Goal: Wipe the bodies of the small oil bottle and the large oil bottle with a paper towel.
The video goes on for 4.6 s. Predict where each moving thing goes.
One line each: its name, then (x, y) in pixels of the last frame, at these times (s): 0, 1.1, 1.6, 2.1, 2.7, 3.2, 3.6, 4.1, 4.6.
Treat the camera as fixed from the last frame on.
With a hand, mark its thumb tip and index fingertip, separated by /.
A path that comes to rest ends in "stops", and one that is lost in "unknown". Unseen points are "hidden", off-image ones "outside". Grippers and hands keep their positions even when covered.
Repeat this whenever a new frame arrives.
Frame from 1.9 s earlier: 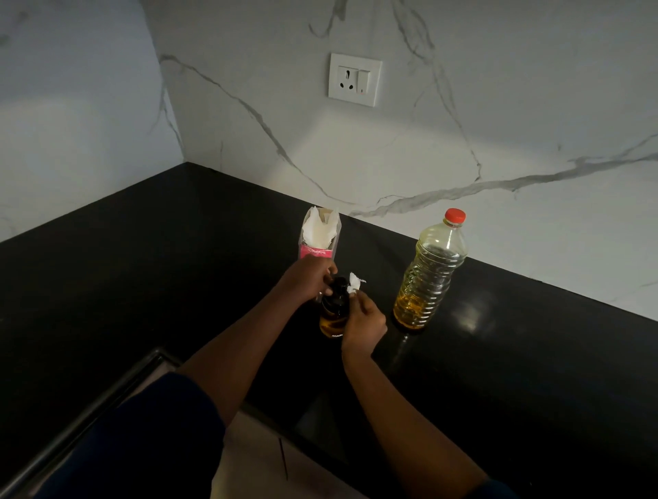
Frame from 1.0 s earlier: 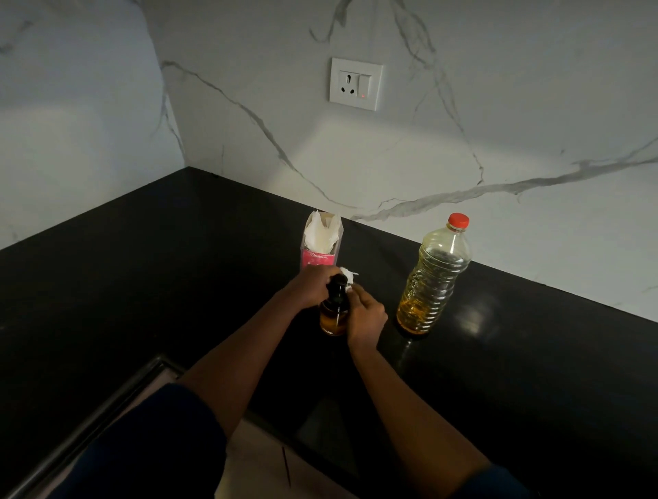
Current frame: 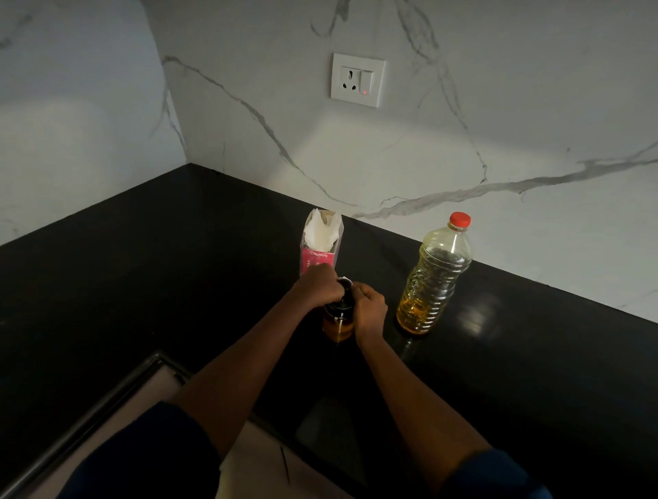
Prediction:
crumpled white paper towel: (347, 281) (348, 274) (347, 272) (364, 293) (360, 305) (359, 287) (362, 310) (359, 298) (355, 291)
left hand: (338, 290)/(334, 287) (337, 293)/(336, 275) (351, 295)/(339, 291) (340, 292)/(347, 281) (343, 305)/(347, 279) (336, 303)/(349, 282) (331, 310)/(356, 287) (360, 308)/(333, 275) (345, 314)/(338, 284)
right hand: (355, 287)/(346, 284) (352, 286)/(345, 284) (358, 283)/(349, 279) (364, 306)/(360, 297) (358, 311)/(343, 312) (362, 301)/(356, 293) (357, 320)/(346, 314) (373, 304)/(350, 308) (373, 296)/(348, 294)

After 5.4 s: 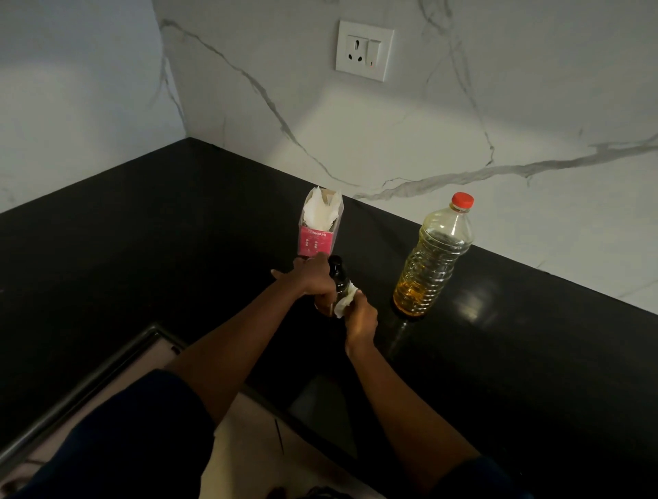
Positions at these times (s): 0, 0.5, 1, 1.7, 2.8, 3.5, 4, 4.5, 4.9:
small oil bottle with black top: (334, 288) (330, 291) (329, 290) (328, 288) (326, 270) stops
crumpled white paper towel: (345, 299) (345, 296) (348, 281) (377, 264) (451, 221) (461, 222) (454, 222) (448, 221) (450, 227)
left hand: (328, 302)/(325, 265) (358, 285)/(330, 262) (323, 291)/(339, 254) (328, 273)/(333, 233) (451, 241)/(448, 205) (458, 242)/(446, 203) (458, 243)/(440, 202) (457, 237)/(438, 208) (463, 243)/(435, 214)
right hand: (357, 292)/(341, 292) (355, 285)/(337, 286) (347, 284)/(334, 285) (391, 258)/(380, 252) (471, 216)/(488, 212) (470, 219)/(468, 211) (466, 222)/(469, 210) (457, 219)/(465, 212) (457, 219)/(469, 213)

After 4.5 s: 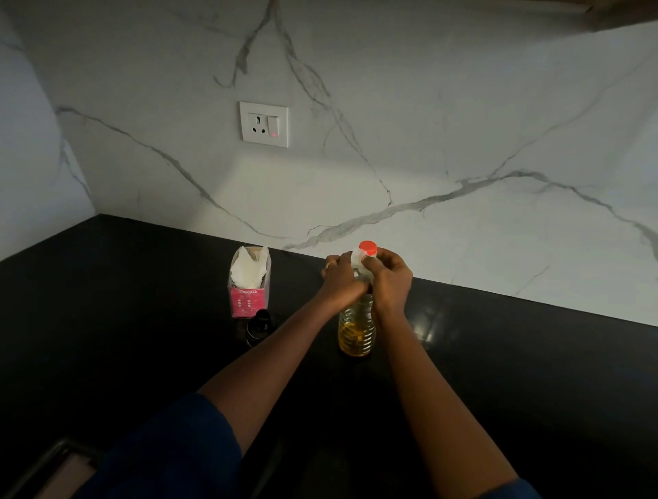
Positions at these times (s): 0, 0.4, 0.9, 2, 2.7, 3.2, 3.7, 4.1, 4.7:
large clear plastic oil bottle: (359, 308) (361, 308) (360, 311) (357, 310) (347, 306) (349, 306) (352, 296) stops
red bottle cap: (368, 248) (372, 250) (371, 252) (369, 250) (387, 265) (399, 276) stops
crumpled white paper towel: (360, 261) (362, 267) (377, 272) (384, 273) (370, 263) (401, 314) (405, 297) (396, 288) hidden
left hand: (371, 274)/(352, 251) (377, 278)/(350, 256) (383, 289)/(359, 251) (376, 270)/(367, 245) (366, 260)/(363, 248) (372, 271)/(357, 247) (373, 268)/(356, 244) (372, 266)/(359, 240) (374, 266)/(361, 241)
right hand: (366, 259)/(372, 251) (366, 259)/(375, 252) (385, 262)/(380, 257) (380, 284)/(388, 266) (371, 275)/(374, 261) (417, 313)/(405, 311) (401, 285)/(401, 283) (396, 279)/(404, 282) (402, 285)/(406, 283)

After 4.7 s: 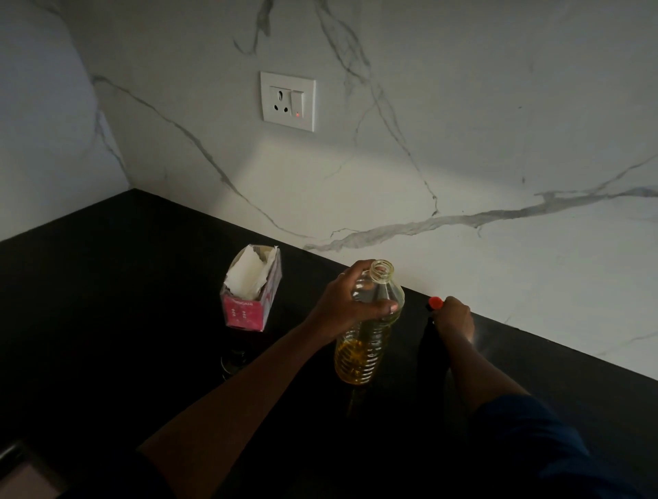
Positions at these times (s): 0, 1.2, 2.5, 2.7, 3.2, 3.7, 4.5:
large clear plastic oil bottle: (367, 328) (364, 349) (350, 372) stops
red bottle cap: (435, 302) (401, 280) (373, 296) (369, 293) stops
crumpled white paper towel: hidden (435, 297) (404, 324) (384, 315) (390, 321) (394, 343) (398, 312)
left hand: (393, 304)/(382, 265) (400, 316)/(382, 274) (380, 317)/(376, 289) (379, 317)/(375, 291) (376, 318)/(374, 290) (375, 319)/(373, 292) (377, 315)/(372, 291)
right hand: (438, 315)/(443, 313) (405, 297)/(393, 271) (414, 323)/(414, 301) (384, 332)/(391, 302) (394, 331)/(419, 312) (416, 341)/(419, 327) (366, 291)/(381, 274)

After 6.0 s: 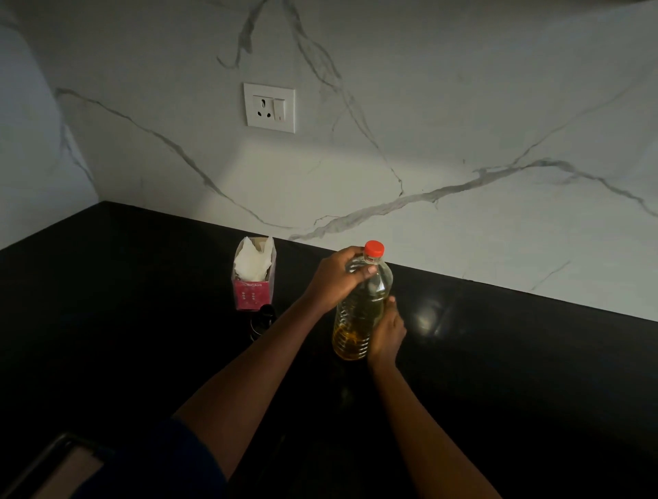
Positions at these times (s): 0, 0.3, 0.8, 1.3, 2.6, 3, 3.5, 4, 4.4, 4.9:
crumpled white paper towel: hidden (364, 350) hidden hidden (385, 276) (381, 289) (377, 303) (391, 283) (396, 270) (404, 269)
left hand: (374, 267)/(371, 253) (375, 266)/(371, 252) (374, 266)/(369, 251) (369, 261)/(371, 249) (370, 259)/(361, 239) (388, 262)/(368, 242) (381, 264)/(367, 242) stops
right hand: (393, 299)/(369, 304) (383, 328)/(363, 331) (396, 266)/(380, 260) (383, 307)/(360, 313) (395, 275)/(385, 264) (391, 278)/(365, 286) (382, 300)/(378, 286) (400, 283)/(397, 277) (408, 275)/(402, 263) (415, 265)/(409, 262)

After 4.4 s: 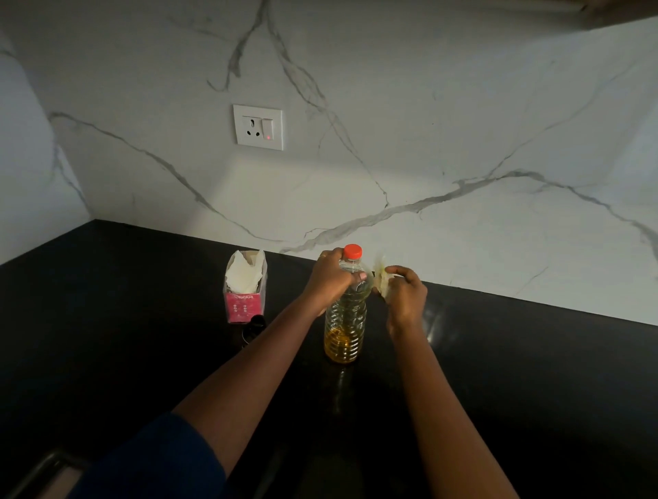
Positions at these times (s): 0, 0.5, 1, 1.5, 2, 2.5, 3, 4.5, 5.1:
crumpled white paper towel: (381, 278) (389, 277) (373, 267) (374, 275) (370, 268) (370, 266) (372, 282) (371, 330) (380, 278)
left hand: (366, 273)/(350, 252) (365, 272)/(351, 252) (367, 272)/(353, 253) (366, 273)/(353, 253) (364, 273)/(357, 252) (361, 274)/(359, 256) (363, 274)/(363, 258) (363, 268)/(359, 270) (362, 268)/(357, 262)
right hand: (393, 282)/(387, 270) (399, 272)/(393, 269) (384, 273)/(381, 269) (377, 285)/(369, 281) (378, 273)/(366, 266) (380, 254)/(361, 262) (377, 289)/(372, 280) (365, 347)/(372, 330) (386, 290)/(367, 284)

